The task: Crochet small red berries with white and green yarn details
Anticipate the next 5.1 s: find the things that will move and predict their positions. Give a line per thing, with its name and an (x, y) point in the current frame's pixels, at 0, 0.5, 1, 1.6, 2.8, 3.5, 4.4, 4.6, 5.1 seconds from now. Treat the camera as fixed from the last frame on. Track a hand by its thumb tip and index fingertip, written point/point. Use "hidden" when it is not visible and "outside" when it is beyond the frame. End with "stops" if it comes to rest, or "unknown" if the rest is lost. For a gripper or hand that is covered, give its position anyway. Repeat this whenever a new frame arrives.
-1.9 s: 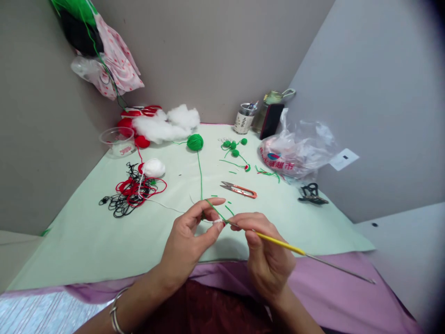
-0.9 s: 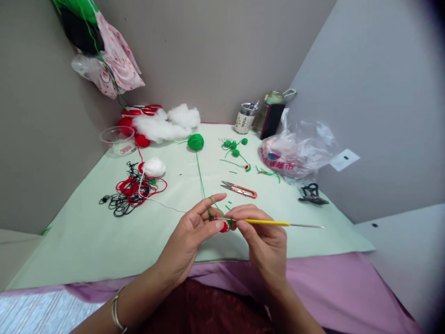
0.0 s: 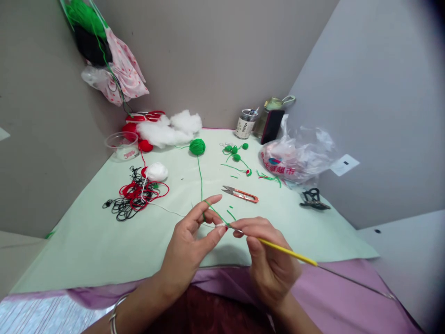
yellow-handled crochet hook: (289, 252) (278, 266) (278, 228) (274, 265) (270, 218) (266, 266) (270, 226) (273, 212) (273, 256)
left hand: (227, 222)/(221, 197) (230, 225)/(223, 200) (229, 223)/(229, 201) (229, 223)/(221, 197) (228, 223)/(228, 204) (230, 224)/(230, 205) (232, 222)/(233, 204) (230, 223)/(231, 206) (228, 223)/(226, 204)
right hand: (247, 236)/(241, 234) (238, 236)/(228, 230) (246, 221)/(238, 221) (237, 237)/(226, 230) (247, 215)/(237, 217) (240, 235)/(228, 229) (243, 217)/(234, 219) (254, 212)/(242, 218) (236, 234)/(225, 228)

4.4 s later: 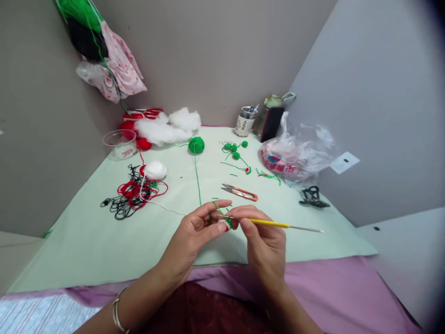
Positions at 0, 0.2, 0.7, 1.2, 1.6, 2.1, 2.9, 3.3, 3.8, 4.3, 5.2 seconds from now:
yellow-handled crochet hook: (270, 224) (273, 210) (272, 254) (270, 227) (278, 218) (276, 215) (268, 227) (281, 221) (266, 222) (273, 218) (277, 238)
small red, white and green crochet piece: (227, 225) (225, 223) (220, 221) (226, 222) (221, 220) (222, 224) (225, 223) (220, 224) (226, 224) (218, 223) (216, 223)
left hand: (231, 220)/(232, 202) (229, 221)/(230, 204) (227, 221)/(225, 202) (230, 219)/(227, 198) (226, 215)/(228, 201) (225, 221)/(227, 205) (230, 219)/(228, 200) (227, 216)/(227, 200) (229, 219)/(227, 198) (224, 220)/(225, 204) (221, 220)/(219, 202)
right hand: (243, 214)/(233, 217) (253, 210)/(241, 216) (235, 231)/(224, 226) (237, 218)/(228, 218) (248, 215)/(238, 216) (253, 214)/(240, 218) (239, 218)/(229, 217) (246, 216)/(236, 217) (240, 216)/(230, 217) (246, 216)/(234, 220) (247, 227)/(233, 227)

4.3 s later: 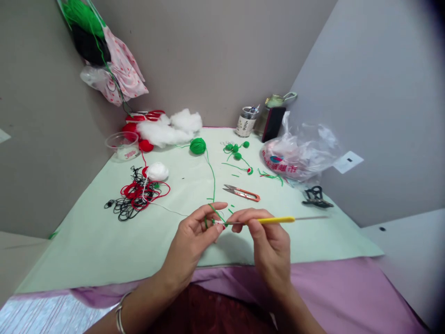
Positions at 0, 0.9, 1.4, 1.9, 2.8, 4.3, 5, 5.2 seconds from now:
yellow-handled crochet hook: (275, 220) (280, 239) (285, 232) (252, 299) (241, 275) (280, 236) (274, 216) (269, 254)
left hand: (226, 221)/(227, 205) (223, 221)/(221, 204) (224, 223)/(222, 207) (221, 222)/(218, 206) (222, 221)/(218, 201) (226, 216)/(227, 206) (226, 225)/(226, 207) (223, 222)/(219, 197)
right hand: (249, 218)/(236, 222) (250, 228)/(236, 229) (255, 227)/(242, 230) (227, 245)/(214, 241) (225, 237)/(212, 228) (244, 224)/(234, 222) (250, 217)/(238, 220) (237, 233)/(225, 230)

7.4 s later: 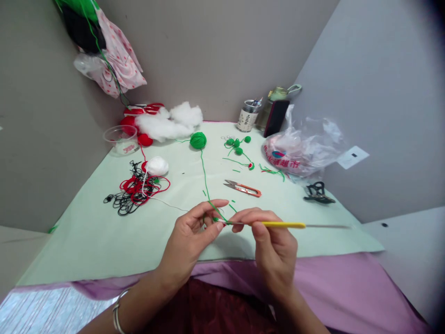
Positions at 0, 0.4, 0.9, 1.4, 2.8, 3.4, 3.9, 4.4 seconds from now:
yellow-handled crochet hook: (283, 225) (283, 246) (274, 261) (271, 251) (270, 236) (261, 251) (261, 251) (235, 270)
small red, white and green crochet piece: (220, 222) (218, 221) (219, 218) (216, 219) (206, 219) (206, 213) (204, 213) (208, 219)
left hand: (226, 219)/(227, 204) (224, 220)/(227, 204) (226, 216)/(219, 192) (226, 220)/(219, 194) (211, 220)/(213, 200) (210, 216)/(209, 200) (208, 213)/(207, 200) (214, 216)/(209, 191)
right hand: (252, 221)/(239, 223) (247, 233)/(234, 230) (242, 234)/(229, 230) (233, 229)/(220, 226) (236, 227)/(222, 226) (232, 230)/(217, 229) (227, 229)/(213, 229) (219, 230)/(204, 225)

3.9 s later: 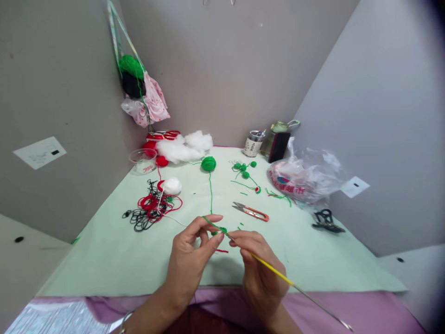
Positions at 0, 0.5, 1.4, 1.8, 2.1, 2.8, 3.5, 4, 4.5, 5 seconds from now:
yellow-handled crochet hook: (273, 269) (249, 288) (268, 240) (270, 263) (267, 245) (279, 264) (279, 245) (278, 253) (270, 232) (274, 258)
small red, white and green crochet piece: (220, 232) (223, 238) (228, 245) (226, 240) (230, 241) (226, 241) (227, 244) (223, 238) (230, 242) (223, 240)
left hand: (223, 232)/(221, 220) (229, 235)/(223, 212) (230, 241)/(231, 218) (229, 231)/(229, 220) (232, 236)/(232, 221) (227, 239)/(228, 229) (230, 238)/(228, 218) (230, 234)/(230, 220) (232, 239)/(232, 223) (229, 240)/(230, 226)
right hand: (241, 248)/(230, 246) (232, 249)/(221, 242) (245, 235)/(235, 239) (241, 242)/(233, 238) (243, 233)/(235, 235) (246, 251)/(235, 247) (250, 239)/(240, 241) (247, 240)/(238, 237) (250, 231)/(240, 232) (246, 244)/(235, 243)

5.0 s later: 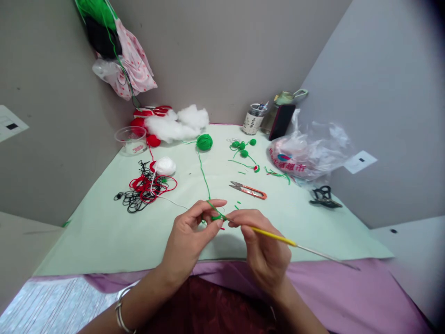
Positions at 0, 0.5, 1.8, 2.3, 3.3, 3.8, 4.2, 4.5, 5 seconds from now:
yellow-handled crochet hook: (275, 237) (280, 219) (279, 224) (267, 244) (265, 209) (273, 238) (290, 222) (282, 217) (279, 219)
left hand: (225, 219)/(227, 205) (229, 214)/(228, 195) (227, 218)/(226, 201) (227, 216)/(227, 198) (236, 225)/(234, 202) (228, 212)/(228, 197) (222, 206)/(219, 189) (227, 210)/(225, 198) (228, 212)/(225, 211)
right hand: (244, 223)/(231, 223) (250, 213)/(239, 215) (248, 219)/(236, 219) (239, 225)/(228, 220) (250, 210)/(240, 213) (242, 220)/(230, 216) (254, 213)/(244, 213) stops

